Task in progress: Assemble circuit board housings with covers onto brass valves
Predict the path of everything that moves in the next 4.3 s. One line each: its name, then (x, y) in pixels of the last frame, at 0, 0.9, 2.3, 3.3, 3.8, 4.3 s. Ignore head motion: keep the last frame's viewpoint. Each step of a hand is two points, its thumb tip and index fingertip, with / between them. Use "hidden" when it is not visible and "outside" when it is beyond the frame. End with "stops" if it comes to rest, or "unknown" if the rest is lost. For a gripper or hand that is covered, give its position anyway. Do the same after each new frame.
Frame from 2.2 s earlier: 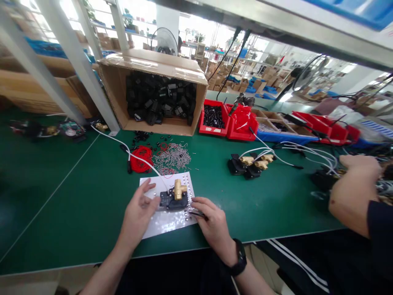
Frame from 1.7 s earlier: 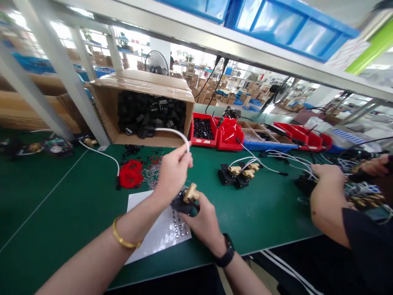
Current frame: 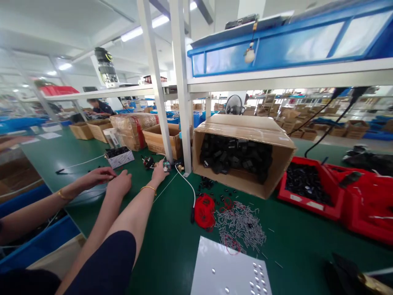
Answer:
brass valve with circuit board housing and white cable: (166, 166) outside outside outside outside outside
left hand: (169, 165)/(165, 161) (167, 269)/(188, 254) outside outside/(255, 282) outside/(253, 282) outside/(256, 289)

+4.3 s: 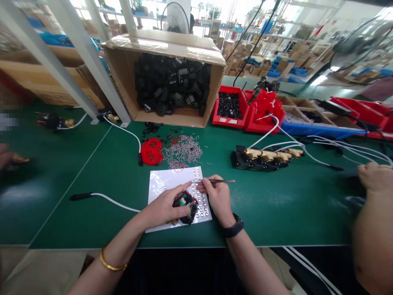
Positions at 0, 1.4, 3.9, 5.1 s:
brass valve with circuit board housing and white cable: (185, 207) (176, 191) (172, 186) (186, 201)
black plastic cover: hidden hidden (216, 149) (192, 201)
metal tweezers: (214, 181) (207, 198) hidden hidden
left hand: (192, 208)/(193, 183) (182, 207)/(168, 181) (175, 195)/(164, 176) (194, 213)/(190, 183)
right hand: (204, 176)/(205, 182) (195, 195)/(198, 194) (212, 156)/(208, 140) (192, 203)/(191, 182)

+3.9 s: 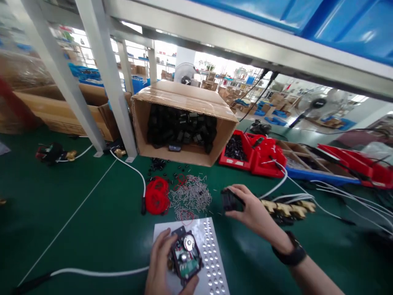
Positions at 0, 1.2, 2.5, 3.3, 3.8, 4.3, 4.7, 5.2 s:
brass valve with circuit board housing and white cable: (185, 254) (209, 289) (192, 272) (193, 265) (194, 271) (195, 270) (196, 270) (194, 273)
black plastic cover: (232, 201) (217, 292) (198, 275) (249, 271) (256, 290) stops
metal tweezers: hidden hidden (217, 275) (276, 278) outside outside outside outside
left hand: (189, 270)/(175, 238) outside/(213, 256) outside/(193, 245) outside/(191, 249) (202, 290)/(191, 249) (203, 290)/(190, 251) (203, 289)/(190, 252) outside/(188, 253)
right hand: (228, 210)/(224, 190) outside/(213, 255) outside/(195, 271) outside/(241, 251) outside outside outside outside

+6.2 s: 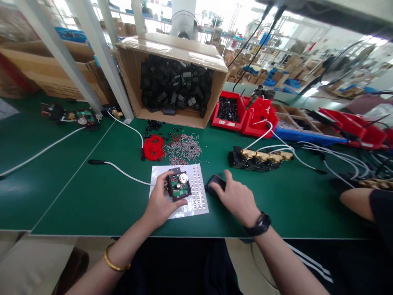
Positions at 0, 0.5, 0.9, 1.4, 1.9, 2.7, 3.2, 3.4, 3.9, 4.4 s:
brass valve with circuit board housing and white cable: (179, 185) (189, 192) (182, 193) (176, 189) (176, 186) (168, 177) (169, 186) (174, 198) (175, 193) (174, 197)
black plastic cover: (216, 185) (205, 187) (187, 194) (179, 193) (178, 188) (171, 178) (173, 184) (180, 199) (216, 180) (217, 180)
metal tweezers: hidden hidden hidden hidden (197, 189) (190, 181) hidden hidden hidden (212, 194)
left hand: (187, 199)/(172, 173) (195, 205)/(189, 179) (194, 205)/(188, 176) (172, 179)/(176, 170) (173, 172)/(177, 171) (162, 164)/(169, 163) (182, 201)/(170, 171) (185, 213)/(175, 183) (180, 208)/(173, 182) (180, 210)/(172, 183)
right hand: (215, 181)/(227, 174) (215, 189)/(204, 175) (190, 200)/(190, 174) unknown

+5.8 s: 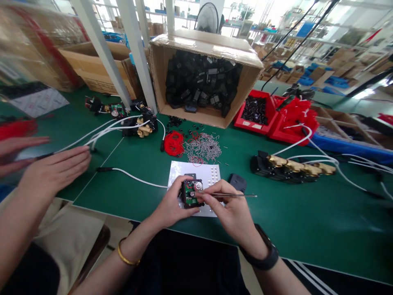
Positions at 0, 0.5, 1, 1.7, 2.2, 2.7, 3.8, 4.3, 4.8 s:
brass valve with circuit board housing and white cable: (192, 193) (192, 193) (190, 189) (188, 189) (193, 193) (151, 174) (208, 203) (204, 200) (195, 186)
metal tweezers: (227, 195) (227, 198) (213, 231) (213, 202) (243, 179) (195, 208) (236, 185) (237, 186) (239, 190)
left hand: (198, 209)/(193, 181) (199, 210)/(193, 181) (198, 202)/(190, 178) (198, 201)/(184, 176) (198, 206)/(197, 190) (141, 177)/(149, 165) (214, 204)/(216, 183) (207, 210)/(207, 182) (201, 200)/(190, 174)
right hand: (204, 195)/(203, 195) (204, 195)/(203, 196) (198, 208)/(192, 205) (195, 197)/(195, 189) (216, 175)/(219, 176) (195, 194)/(190, 194) (223, 177)/(222, 182) (223, 179)/(224, 182) (233, 184)/(232, 186)

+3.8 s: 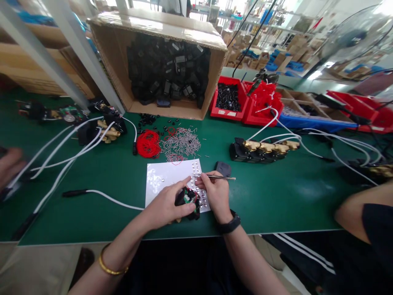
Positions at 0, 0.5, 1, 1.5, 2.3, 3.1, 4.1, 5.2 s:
brass valve with circuit board housing and white cable: (188, 203) (183, 202) (173, 188) (175, 189) (175, 189) (174, 188) (181, 190) (175, 194)
black plastic cover: (223, 170) (223, 170) (223, 170) (223, 170) (223, 170) (223, 170) (220, 171) (182, 192)
metal tweezers: (216, 177) (216, 178) (217, 183) (206, 191) (205, 196) (206, 195) hidden (194, 193)
left hand: (193, 204)/(195, 179) (187, 212)/(186, 181) (180, 202)/(166, 176) (181, 206)/(168, 178) (181, 205)/(168, 177) (181, 203)/(166, 175) (184, 200)/(174, 177) (184, 215)/(169, 179)
right hand: (202, 172)/(203, 176) (202, 173)/(205, 176) (210, 179)/(211, 180) (198, 189)/(200, 189) (194, 191)/(197, 191) (194, 191)/(197, 191) (216, 174)/(221, 164) (177, 206)/(179, 192)

